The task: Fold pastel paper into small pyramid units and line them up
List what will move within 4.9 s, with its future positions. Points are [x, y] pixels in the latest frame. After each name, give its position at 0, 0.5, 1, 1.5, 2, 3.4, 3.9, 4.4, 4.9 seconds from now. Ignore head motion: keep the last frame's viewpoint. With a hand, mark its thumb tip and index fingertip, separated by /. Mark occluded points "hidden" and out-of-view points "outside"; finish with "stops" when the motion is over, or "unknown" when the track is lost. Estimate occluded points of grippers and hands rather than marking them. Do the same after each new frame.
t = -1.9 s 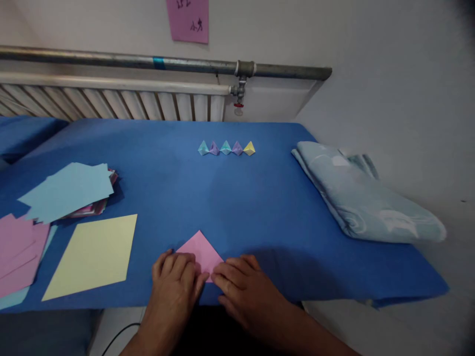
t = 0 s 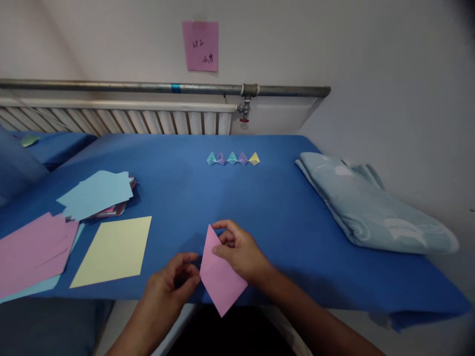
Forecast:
pink folded origami paper: [219, 272] [219, 270] [221, 266] [219, 260] [219, 260] [214, 260] [218, 261] [216, 277] [216, 311]
left hand: [196, 271]/[199, 255] [203, 278]/[219, 275] [212, 280]/[218, 277] [213, 271]/[218, 272] [213, 265]/[215, 267] [208, 270]/[202, 271] [196, 284]/[216, 268] [204, 299]/[214, 286] [194, 320]/[201, 310]
right hand: [217, 251]/[210, 230] [229, 248]/[217, 237] [245, 278]/[239, 279] [246, 273]/[244, 277] [247, 270]/[247, 275] [228, 274]/[216, 272] [229, 276]/[223, 257] [232, 306]/[217, 286] [239, 330]/[221, 328]

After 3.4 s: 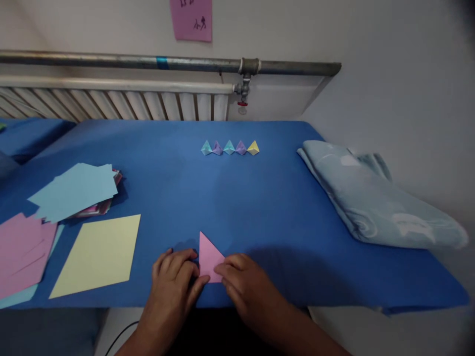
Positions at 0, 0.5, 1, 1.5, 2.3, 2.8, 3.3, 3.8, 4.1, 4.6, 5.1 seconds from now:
pink folded origami paper: [210, 262] [214, 264] [212, 281] [212, 331] [224, 351] outside outside outside outside outside [218, 350]
left hand: [203, 273]/[197, 274] [190, 290]/[212, 272] [198, 307]/[210, 291] [186, 338]/[194, 328] outside/[212, 354] outside outside/[209, 349] outside/[205, 349] outside [200, 348]/outside [207, 347]/[204, 347]
right hand: [225, 278]/[212, 275] [226, 280]/[220, 258] [229, 311]/[213, 290] outside/[217, 355] outside outside outside outside outside/[222, 338] outside outside/[201, 348]

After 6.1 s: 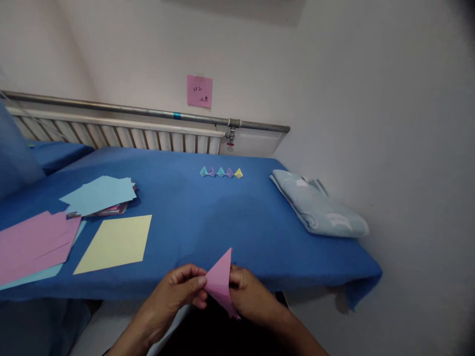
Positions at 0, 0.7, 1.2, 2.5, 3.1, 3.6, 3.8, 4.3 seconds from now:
pink folded origami paper: [220, 282] [212, 269] [210, 260] [212, 265] [210, 270] [210, 267] [209, 270] [204, 273]
left hand: [209, 275]/[210, 278] [216, 274]/[211, 253] [202, 262]/[208, 243] [204, 263]/[209, 246] [202, 263]/[210, 252] [201, 271]/[207, 253] [202, 256]/[204, 246] [200, 262]/[196, 242]
right hand: [211, 289]/[201, 294] [215, 277]/[205, 275] [225, 266]/[210, 257] [225, 256]/[214, 259] [221, 257]/[208, 256] [223, 257]/[212, 259] [221, 262]/[211, 264] [222, 268]/[213, 257]

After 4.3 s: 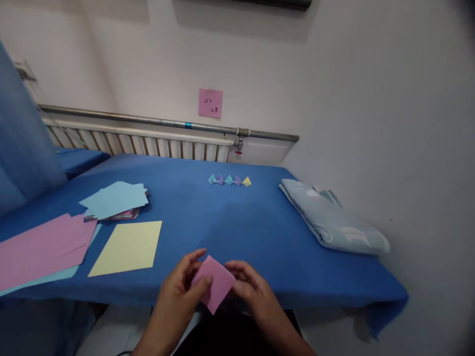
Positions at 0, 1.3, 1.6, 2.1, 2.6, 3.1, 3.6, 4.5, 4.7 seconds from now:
pink folded origami paper: [213, 284] [213, 318] [214, 322] [214, 329] [216, 326] [216, 331] [220, 320] stops
left hand: [210, 272]/[205, 250] [205, 314]/[215, 308] [203, 316]/[214, 311] [201, 311]/[209, 316] [206, 307]/[210, 301] [206, 304]/[210, 311] [204, 292]/[206, 302] [207, 282]/[204, 293] [219, 289]/[212, 300]
right hand: [231, 280]/[223, 268] [224, 316]/[219, 319] [227, 317]/[219, 320] [228, 315]/[219, 324] [225, 301]/[220, 316] [226, 305]/[220, 321] [231, 299]/[230, 303] [232, 288]/[233, 303] [225, 283]/[227, 295]

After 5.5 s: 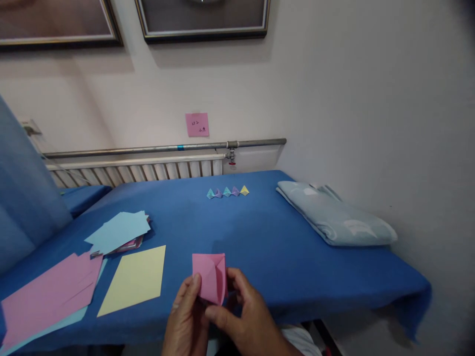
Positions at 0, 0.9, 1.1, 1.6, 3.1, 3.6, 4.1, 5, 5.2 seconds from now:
pink folded origami paper: [209, 278] [211, 276] [213, 279] [216, 288] [220, 305] [221, 309] [223, 311] [213, 305] [213, 305]
right hand: [212, 311]/[211, 277] [227, 285]/[223, 284] [230, 281]/[224, 283] [232, 282]/[229, 292] [236, 288]/[234, 299] [239, 292]/[243, 300] [240, 291]/[247, 288] [227, 306]/[226, 320] [229, 301]/[231, 325]

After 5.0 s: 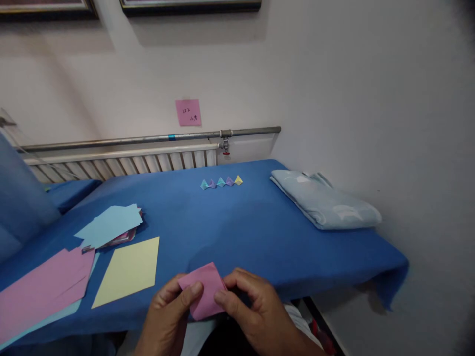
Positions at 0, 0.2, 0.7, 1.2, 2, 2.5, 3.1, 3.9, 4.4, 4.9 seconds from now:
pink folded origami paper: [204, 291] [204, 291] [204, 287] [221, 304] [227, 292] [235, 293] [236, 297] [230, 290] [228, 306] [230, 302]
left hand: [201, 281]/[200, 284] [200, 283]/[200, 283] [199, 279]/[199, 277] [221, 293]/[221, 302] [224, 298]/[226, 310] [223, 301]/[225, 318] [218, 290]/[221, 313] [215, 291]/[213, 312] [212, 289]/[209, 309] [215, 287]/[215, 305]
right hand: [217, 291]/[216, 304] [219, 287]/[221, 309] [223, 292]/[230, 316] [231, 277]/[233, 295] [236, 270]/[243, 285] [235, 295]/[235, 280] [231, 289]/[233, 298] [237, 271]/[246, 286] [230, 291]/[235, 297] [229, 274]/[237, 285]

